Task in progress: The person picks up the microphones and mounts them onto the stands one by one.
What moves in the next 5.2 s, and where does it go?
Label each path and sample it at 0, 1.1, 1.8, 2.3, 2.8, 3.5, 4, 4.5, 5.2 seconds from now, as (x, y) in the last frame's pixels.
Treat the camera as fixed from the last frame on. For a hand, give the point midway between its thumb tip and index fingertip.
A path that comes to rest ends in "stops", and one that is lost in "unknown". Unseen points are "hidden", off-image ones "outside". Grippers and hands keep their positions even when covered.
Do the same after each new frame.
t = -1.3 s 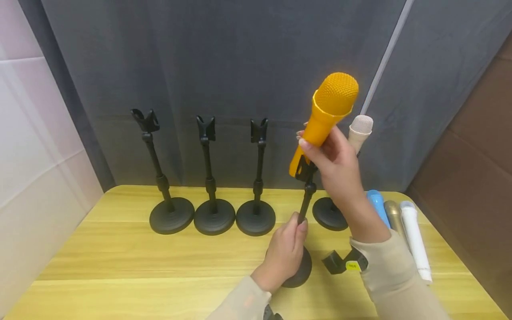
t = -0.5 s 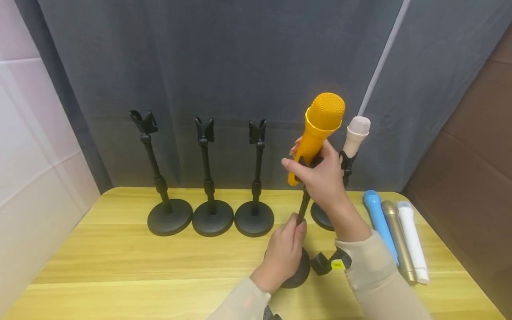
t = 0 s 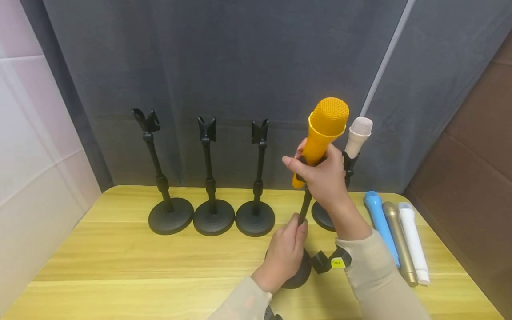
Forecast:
right hand: (281, 155) (292, 155) (303, 206) (299, 212) (293, 225) (278, 247) (270, 253) (272, 258) (272, 258)

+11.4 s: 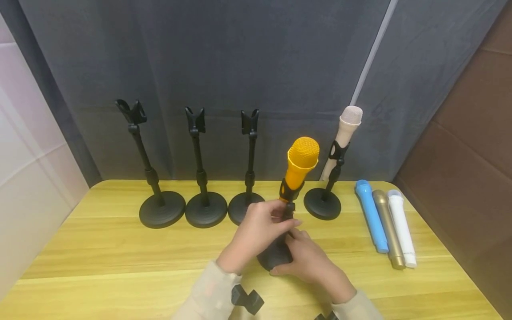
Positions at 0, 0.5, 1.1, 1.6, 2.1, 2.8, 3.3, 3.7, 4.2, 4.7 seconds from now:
orange microphone: (297, 172) (296, 172) (297, 172) (296, 172) (291, 163) (291, 160) (297, 162) (289, 169) (295, 172) (294, 172)
left hand: (285, 215) (282, 217) (283, 218) (285, 215) (286, 206) (286, 205) (285, 205) (283, 212) (283, 215) (281, 217)

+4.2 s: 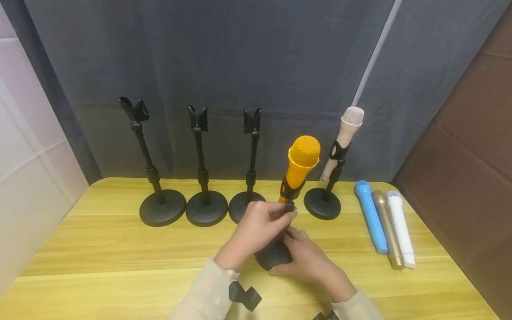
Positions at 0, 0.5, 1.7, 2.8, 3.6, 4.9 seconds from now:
orange microphone: (298, 172) (296, 172) (299, 171) (306, 161) (307, 146) (305, 138)
black microphone stand: (284, 228) (283, 228) (286, 224) (294, 208) (296, 189) (295, 180)
left hand: (285, 215) (283, 217) (272, 239) (272, 238) (274, 218) (274, 218)
right hand: (262, 248) (263, 249) (265, 247) (279, 240) (281, 221) (297, 209)

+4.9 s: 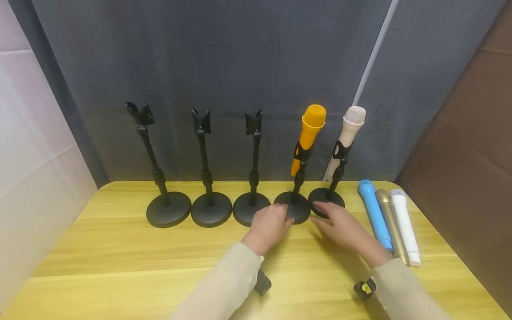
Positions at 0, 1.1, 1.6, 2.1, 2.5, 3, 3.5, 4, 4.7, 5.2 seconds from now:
blue microphone: (374, 214) (375, 215) (373, 214) (371, 217) (370, 213) (375, 202) (364, 190) (351, 177) (335, 168) (329, 165)
black microphone stand: (254, 172) (254, 172) (255, 173) (254, 173) (255, 175) (257, 180) (260, 190) (270, 202) (278, 211) (278, 212)
left hand: (278, 218) (239, 164) (251, 158) (253, 171) (253, 173) (254, 180) (258, 190) (267, 203) (276, 213) (276, 213)
right hand: (301, 209) (365, 204) (359, 206) (363, 207) (359, 205) (360, 196) (346, 185) (329, 175) (315, 163) (311, 162)

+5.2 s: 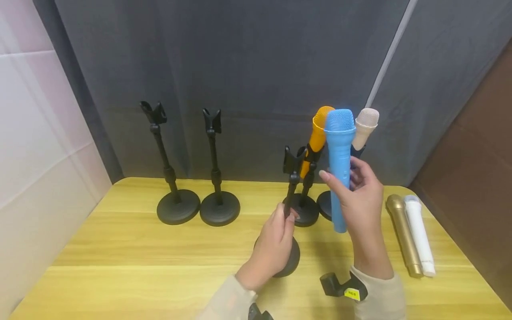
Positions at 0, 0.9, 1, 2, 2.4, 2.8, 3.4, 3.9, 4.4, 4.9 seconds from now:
blue microphone: (340, 168) (341, 172) (336, 164) (347, 156) (350, 132) (327, 133) (315, 145) (313, 146) (314, 147) (315, 152)
black microphone stand: (286, 213) (296, 219) (296, 219) (301, 223) stops
left hand: (284, 214) (292, 222) (292, 222) (296, 227) stops
right hand: (321, 164) (322, 160) (320, 159) (323, 156) (320, 134) (301, 135) (285, 152) (283, 154) stops

